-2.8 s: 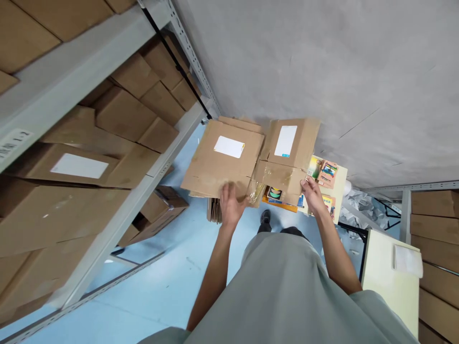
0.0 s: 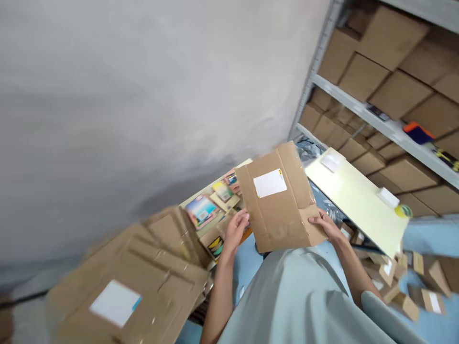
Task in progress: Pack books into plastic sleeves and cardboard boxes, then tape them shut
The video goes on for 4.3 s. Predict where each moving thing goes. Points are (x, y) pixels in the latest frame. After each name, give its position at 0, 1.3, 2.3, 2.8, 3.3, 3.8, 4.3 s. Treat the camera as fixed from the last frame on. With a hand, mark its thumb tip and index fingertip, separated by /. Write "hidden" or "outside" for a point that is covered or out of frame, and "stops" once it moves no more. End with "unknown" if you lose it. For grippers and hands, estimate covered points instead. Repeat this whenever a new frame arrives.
cardboard box with white label: (278, 199) (368, 173) (375, 175) (385, 172) (389, 171) (380, 180) (378, 180)
left hand: (250, 215)/(247, 211) (370, 173)/(357, 173) (369, 172)/(365, 172) (370, 161)/(363, 160) (381, 156)/(379, 156) (376, 163)/(381, 167) (378, 165)/(383, 159)
right hand: (309, 219)/(305, 212) (378, 191)/(373, 185) (390, 183)/(386, 186) (410, 176)/(405, 186) (402, 180)/(396, 191) (390, 193)/(379, 203) (393, 196)/(389, 199)

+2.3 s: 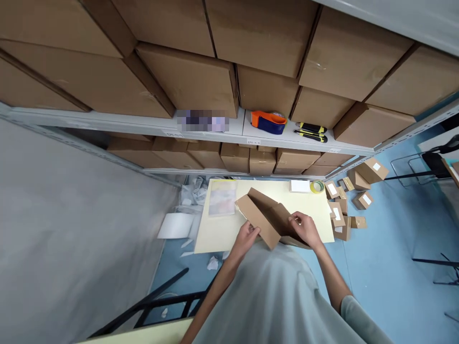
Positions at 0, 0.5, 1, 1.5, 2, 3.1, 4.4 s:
cardboard box with white label: (271, 220) (276, 213) (279, 212) (280, 220) (279, 221) (282, 216) (281, 209)
left hand: (261, 229)/(259, 225) (250, 217)/(245, 212) (256, 203)/(256, 198) (262, 200)/(271, 196) (264, 210)/(264, 196) (257, 227)/(257, 217) (264, 216)/(255, 191)
right hand: (290, 218)/(290, 222) (302, 200)/(305, 206) (297, 216)/(301, 223) (298, 233)/(297, 245) (303, 218)/(303, 219) (303, 226)/(305, 219) (298, 213)/(305, 192)

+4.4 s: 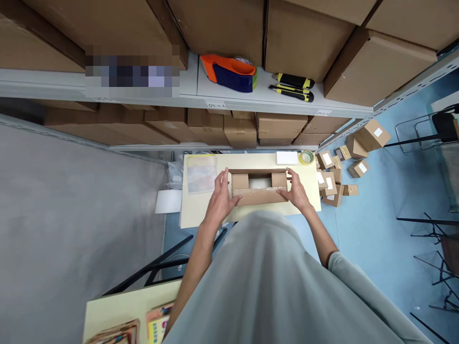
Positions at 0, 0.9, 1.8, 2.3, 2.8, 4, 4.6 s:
cardboard box with white label: (259, 186) (259, 186) (265, 193) (264, 187) (265, 191) (274, 191) (263, 192)
left hand: (240, 195)/(226, 168) (243, 180)/(234, 172) (248, 187)/(240, 178) (248, 181)/(239, 172) (246, 187)/(247, 183) (255, 186)/(256, 179) (249, 188)/(243, 184)
right hand: (279, 189)/(286, 167) (275, 178)/(281, 174) (282, 185)/(287, 181) (282, 180)/(287, 176) (282, 183)/(284, 174) (292, 186)/(291, 179) (279, 183)/(286, 175)

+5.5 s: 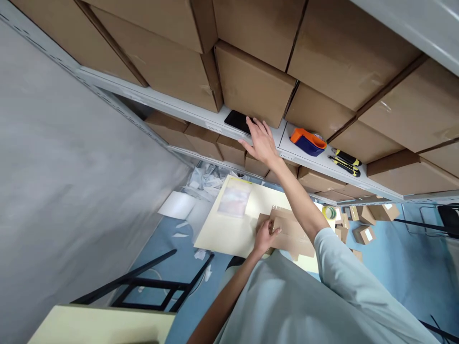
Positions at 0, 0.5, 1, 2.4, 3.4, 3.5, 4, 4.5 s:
orange and blue tape dispenser: (308, 141) (305, 140) (305, 139) (306, 240) (306, 242) (306, 243) (310, 242) (303, 237)
right hand: (237, 138)/(242, 117) (298, 142)/(308, 133) (305, 145)/(311, 141) (317, 254)/(316, 248) (312, 252)/(314, 250) (310, 250)/(315, 250) (312, 251)/(320, 253) (301, 245)/(312, 246)

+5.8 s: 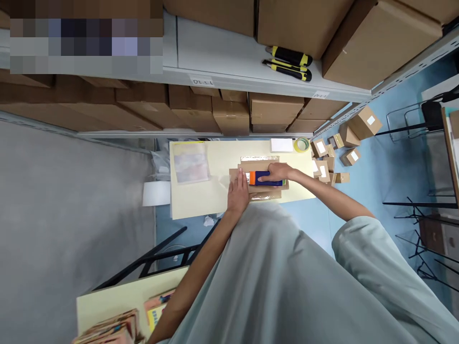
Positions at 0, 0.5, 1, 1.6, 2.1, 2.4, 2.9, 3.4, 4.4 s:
cardboard box with white label: (260, 178) (265, 177) (267, 176) (269, 177) (271, 177) (272, 176) (272, 177) stops
orange and blue tape dispenser: (265, 178) (308, 176) (311, 174) (316, 174) (316, 176) (317, 175) (319, 177) (317, 177) (305, 154)
left hand: (257, 190)/(246, 171) (255, 192)/(246, 172) (262, 192)/(246, 171) (262, 192)/(249, 171) (262, 189)/(250, 171) (261, 189)/(251, 171) (261, 192)/(251, 171) (265, 193)/(253, 171) (260, 195)/(255, 174)
right hand: (256, 187)/(271, 183) (300, 182)/(312, 184) (307, 177)/(315, 179) (315, 177)/(321, 180) (316, 178)/(322, 181) (317, 178)/(323, 181) (318, 180)/(324, 182) (315, 180)/(324, 184) (303, 158)/(311, 156)

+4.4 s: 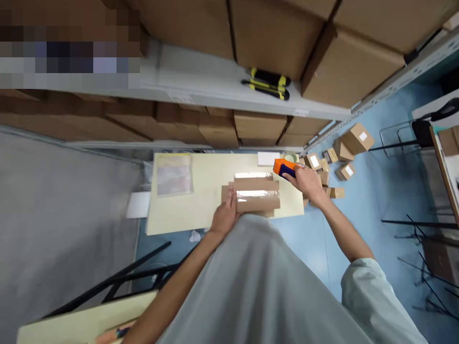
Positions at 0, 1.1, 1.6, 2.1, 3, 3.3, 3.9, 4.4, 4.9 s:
cardboard box with white label: (255, 196) (250, 201) (251, 196) (253, 195) (233, 197) stops
orange and blue tape dispenser: (288, 169) (207, 77) stops
left hand: (241, 212)/(237, 190) (230, 215)/(236, 192) (243, 214)/(235, 191) (240, 194)/(236, 184) (219, 193)/(214, 186) (233, 205)/(231, 188) (235, 208)/(236, 190) (231, 211)/(224, 194) (235, 211)/(231, 195)
right hand: (284, 174)/(294, 172) (212, 142)/(220, 122) (260, 204)/(268, 188) (267, 192)/(273, 187) (257, 188)/(267, 178) (236, 201)/(238, 185) (240, 212)/(242, 195) (238, 212)/(239, 194) (235, 210)/(234, 194)

